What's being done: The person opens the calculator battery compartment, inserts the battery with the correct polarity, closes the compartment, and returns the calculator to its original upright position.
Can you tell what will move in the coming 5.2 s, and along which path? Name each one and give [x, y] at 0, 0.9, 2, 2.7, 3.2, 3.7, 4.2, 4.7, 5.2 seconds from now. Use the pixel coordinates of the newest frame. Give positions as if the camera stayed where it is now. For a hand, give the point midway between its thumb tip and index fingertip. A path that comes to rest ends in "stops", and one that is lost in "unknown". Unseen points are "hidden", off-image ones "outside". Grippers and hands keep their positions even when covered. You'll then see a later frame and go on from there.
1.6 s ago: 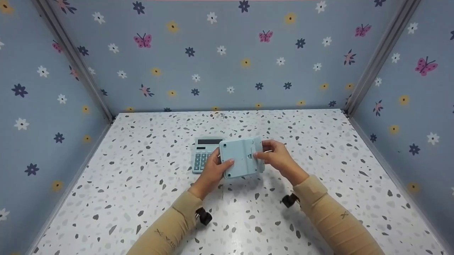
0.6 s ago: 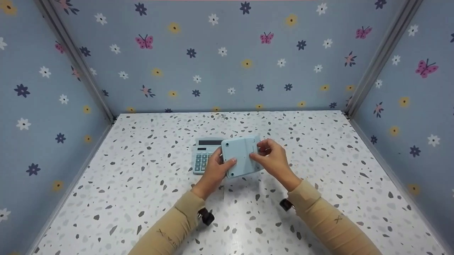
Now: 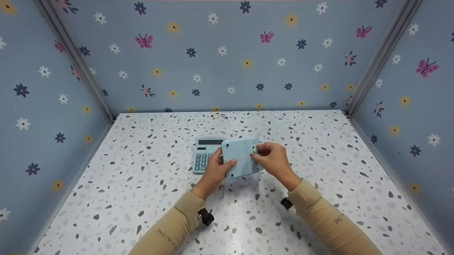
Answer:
right hand: [248, 149] [250, 150] [252, 142] [252, 143] [251, 143] [253, 139] [253, 140] [253, 141] [257, 141]

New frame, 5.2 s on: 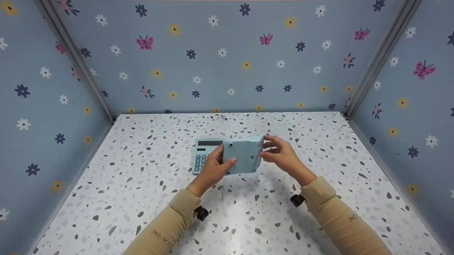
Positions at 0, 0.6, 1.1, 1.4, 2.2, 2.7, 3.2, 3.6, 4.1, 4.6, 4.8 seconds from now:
light blue calculator: [243, 155] [245, 157] [247, 155] [246, 155] [249, 159] [254, 158] [257, 158] [258, 158] [257, 156] stops
left hand: [231, 148] [237, 156] [238, 158] [239, 161] [243, 166] [239, 163] [241, 159] [241, 162] stops
right hand: [256, 142] [258, 144] [258, 145] [258, 146] [257, 150] [264, 146] [266, 143] [266, 142] [264, 141] stops

